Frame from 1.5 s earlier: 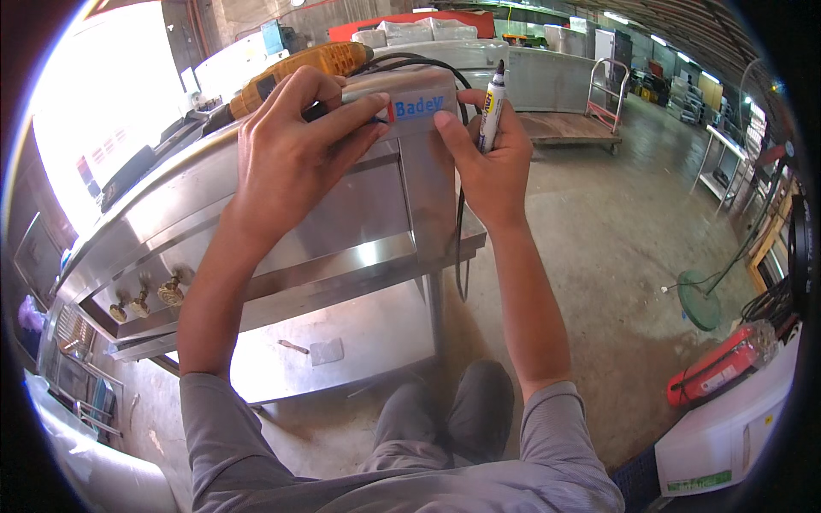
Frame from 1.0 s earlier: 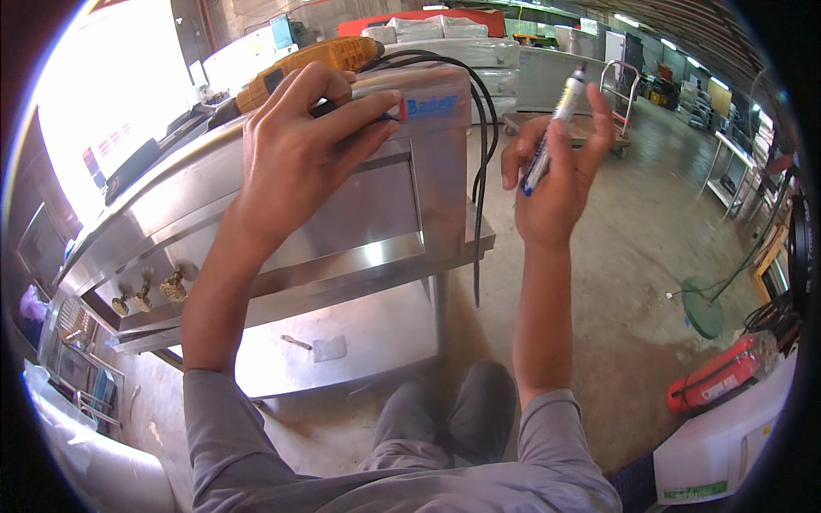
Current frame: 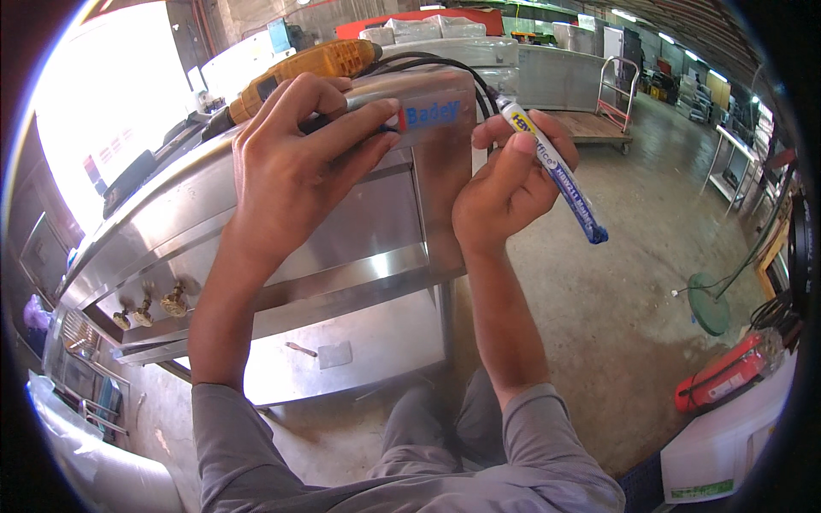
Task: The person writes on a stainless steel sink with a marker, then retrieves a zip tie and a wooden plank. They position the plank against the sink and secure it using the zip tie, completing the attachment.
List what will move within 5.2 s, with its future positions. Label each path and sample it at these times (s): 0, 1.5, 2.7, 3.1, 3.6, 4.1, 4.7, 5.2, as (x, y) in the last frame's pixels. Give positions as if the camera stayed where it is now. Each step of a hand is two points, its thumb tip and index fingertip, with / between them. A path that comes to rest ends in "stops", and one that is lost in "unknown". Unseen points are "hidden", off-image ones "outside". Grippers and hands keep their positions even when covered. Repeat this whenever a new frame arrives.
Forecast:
blue and white marker pen: (553, 167) (515, 197) (515, 198) (520, 211) (530, 183) (527, 189) (517, 196) (516, 198)
left hand: (374, 145)/(388, 103) (364, 150)/(374, 104) (363, 141)/(378, 100) (360, 144)/(373, 103) (356, 145)/(364, 108) (359, 144)/(374, 106) (362, 140)/(382, 102) (387, 136)/(415, 98)
right hand: (521, 136)/(524, 114) (481, 151)/(500, 135) (481, 158)/(502, 139) (478, 167)/(517, 151) (483, 130)/(519, 119) (480, 137)/(515, 123) (477, 141)/(507, 131) (472, 143)/(505, 130)

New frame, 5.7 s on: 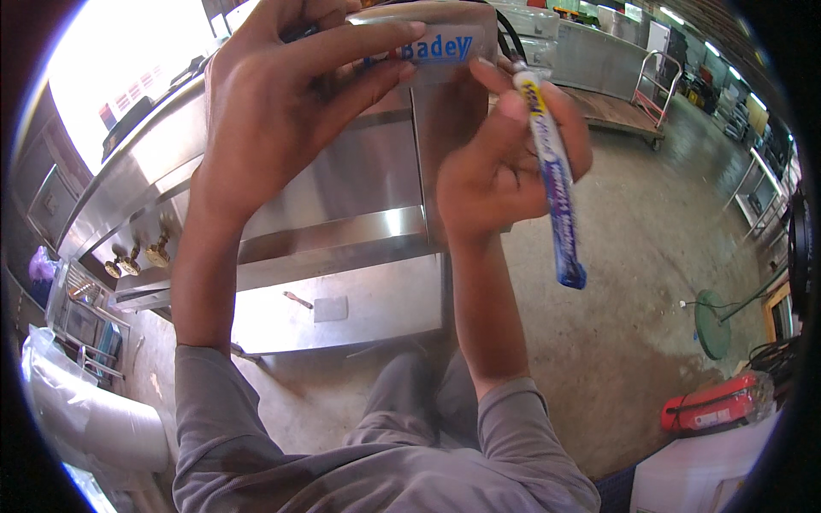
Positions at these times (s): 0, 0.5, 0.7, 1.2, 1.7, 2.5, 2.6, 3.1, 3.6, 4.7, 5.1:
blue and white marker pen: (553, 173) (574, 163) (572, 171) (566, 155) (593, 164) (572, 172) (571, 173) (585, 138) (586, 138) (516, 115) (506, 100)
metal Badey nameplate: (423, 50) (432, 51) (436, 52) (442, 58) (435, 53) (427, 51) (426, 50) (421, 49) (423, 50) (418, 49) (396, 53)
left hand: (385, 76)/(412, 28) (384, 75)/(400, 34) (391, 79)/(408, 32) (392, 82)/(412, 39) (389, 76)/(409, 33) (391, 61)/(418, 14) (389, 65)/(410, 16) (393, 65)/(404, 16) (398, 65)/(423, 15) (394, 84)/(415, 25) (392, 82)/(408, 22)
right hand: (514, 99)/(557, 91) (525, 104)/(557, 100) (530, 109)/(557, 105) (506, 99)/(531, 90) (552, 112)/(564, 97) (506, 110)/(543, 90) (513, 108)/(549, 92) (505, 76)/(535, 63) (494, 77)/(526, 65) (393, 93)/(430, 58) (387, 79)/(417, 50)

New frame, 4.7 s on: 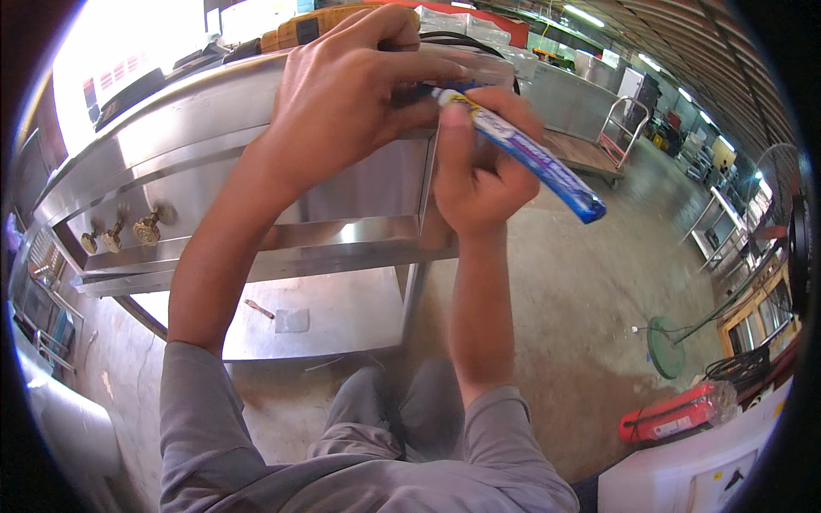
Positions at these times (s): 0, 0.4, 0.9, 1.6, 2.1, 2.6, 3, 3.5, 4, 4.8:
blue and white marker pen: (520, 145) (513, 134) (514, 125) (611, 157) (622, 219) (537, 311) (511, 332) outside hidden hidden
metal Badey nameplate: (449, 85) (431, 84) (443, 86) (459, 89) (461, 30) (362, 377) (353, 373) (84, 116) hidden hidden
left hand: (423, 108)/(452, 66) (423, 106)/(448, 63) (429, 98)/(455, 61) (446, 95)/(463, 64) (427, 39)/(410, 22) (360, 383)/(350, 376) (330, 365)/(333, 363) (88, 96)/(95, 102) unknown
right hand: (435, 116)/(467, 96) (427, 104)/(457, 88) (426, 100)/(454, 82) (587, 123)/(583, 119) (616, 192)/(603, 190) (514, 300)/(516, 294) (479, 329)/(480, 323) unknown

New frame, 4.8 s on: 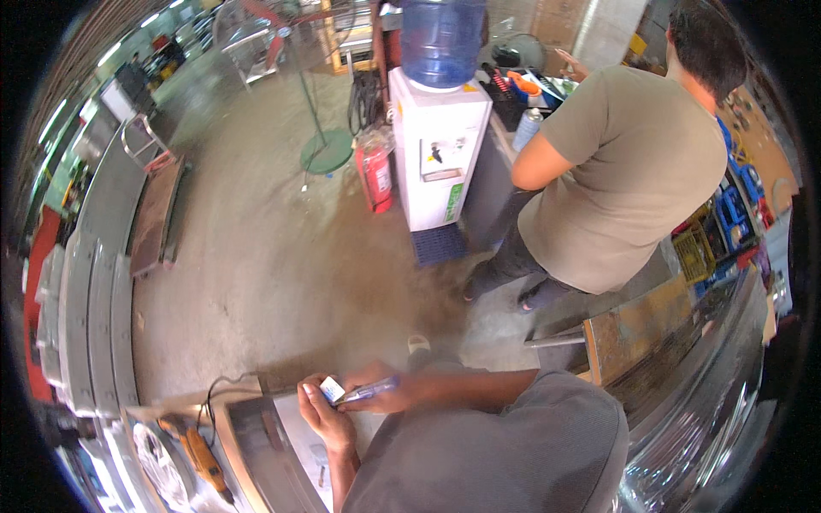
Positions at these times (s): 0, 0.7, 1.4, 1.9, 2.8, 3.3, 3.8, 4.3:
blue and white marker pen: (368, 390) (455, 208) (582, 162) hidden hidden hidden hidden hidden
metal Badey nameplate: (331, 390) (383, 229) (457, 169) hidden hidden (497, 252) (466, 243) (473, 253)
left hand: (301, 385)/(325, 384) (368, 220)/(376, 234) (455, 164)/(451, 167) (491, 192)/(482, 199) (490, 246)/(481, 248) (495, 264)/(483, 269) (477, 319)/(469, 320) (470, 329)/(465, 325)
right hand: (345, 410)/(344, 399) (438, 209)/(436, 212) (587, 156)/(578, 158) (568, 137)/(566, 135) (483, 217)/(458, 213) (500, 241)/(507, 245) (471, 232)/(479, 242) (478, 248)/(485, 256)

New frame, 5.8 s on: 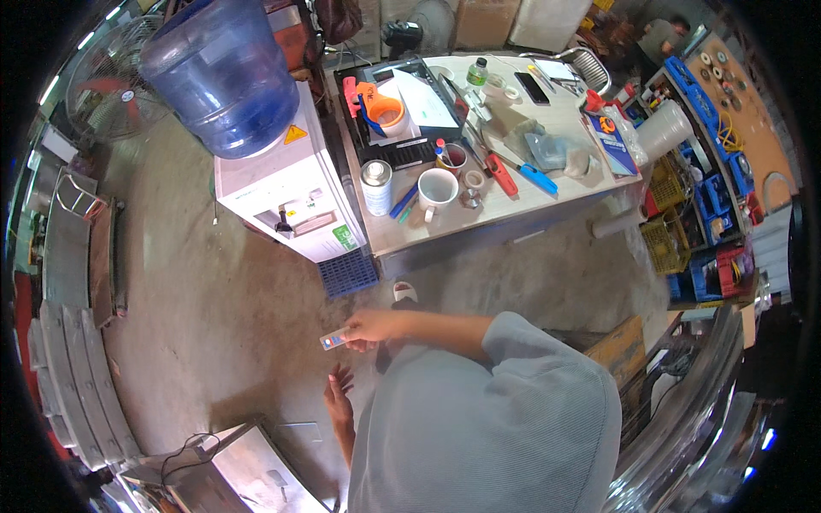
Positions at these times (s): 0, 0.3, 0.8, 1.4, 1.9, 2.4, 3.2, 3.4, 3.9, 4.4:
metal Badey nameplate: (335, 339) (339, 355) (342, 363) hidden hidden hidden hidden hidden hidden hidden
left hand: (329, 375)/(338, 363) (331, 368)/(343, 353) (332, 366)/(343, 357) (304, 433)/(313, 422) (319, 480)/(328, 468) (335, 486)/(336, 473) (358, 436)/(364, 423) (337, 432)/(339, 424) (337, 389)/(334, 381) (471, 310)/(461, 305)
right hand: (342, 338)/(350, 347) (349, 354)/(361, 358) (347, 363)/(349, 367) (288, 380)/(298, 381) (224, 421)/(231, 418) (256, 463)/(261, 458) (279, 467)/(277, 461) (285, 470)/(282, 464) outside (395, 426)/(393, 424)

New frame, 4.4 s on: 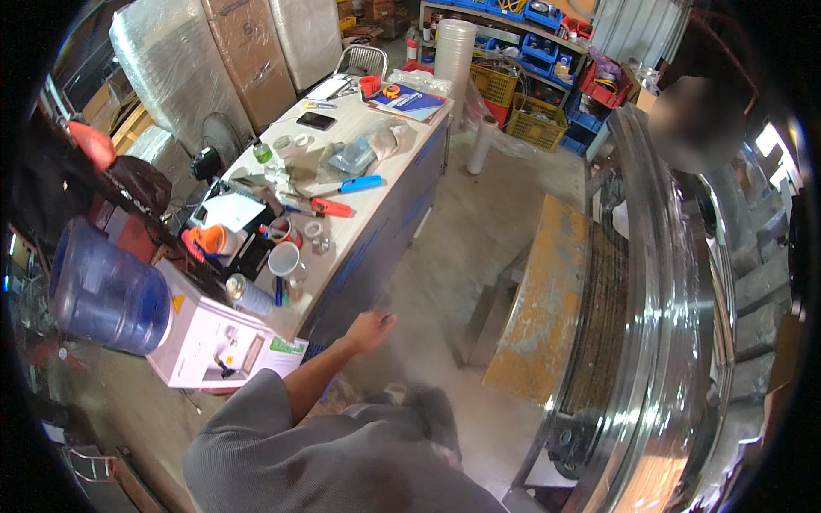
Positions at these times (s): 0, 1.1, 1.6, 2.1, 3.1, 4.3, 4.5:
left hand: (394, 320)/(387, 324) (490, 146)/(485, 156) (505, 110)/(499, 118) (493, 125)/(491, 131) (532, 112)/(532, 116) stops
right hand: (444, 448)/(443, 449) (536, 195)/(536, 206) (554, 155)/(553, 162) (579, 108)/(578, 114) (543, 71)/(544, 72) stops

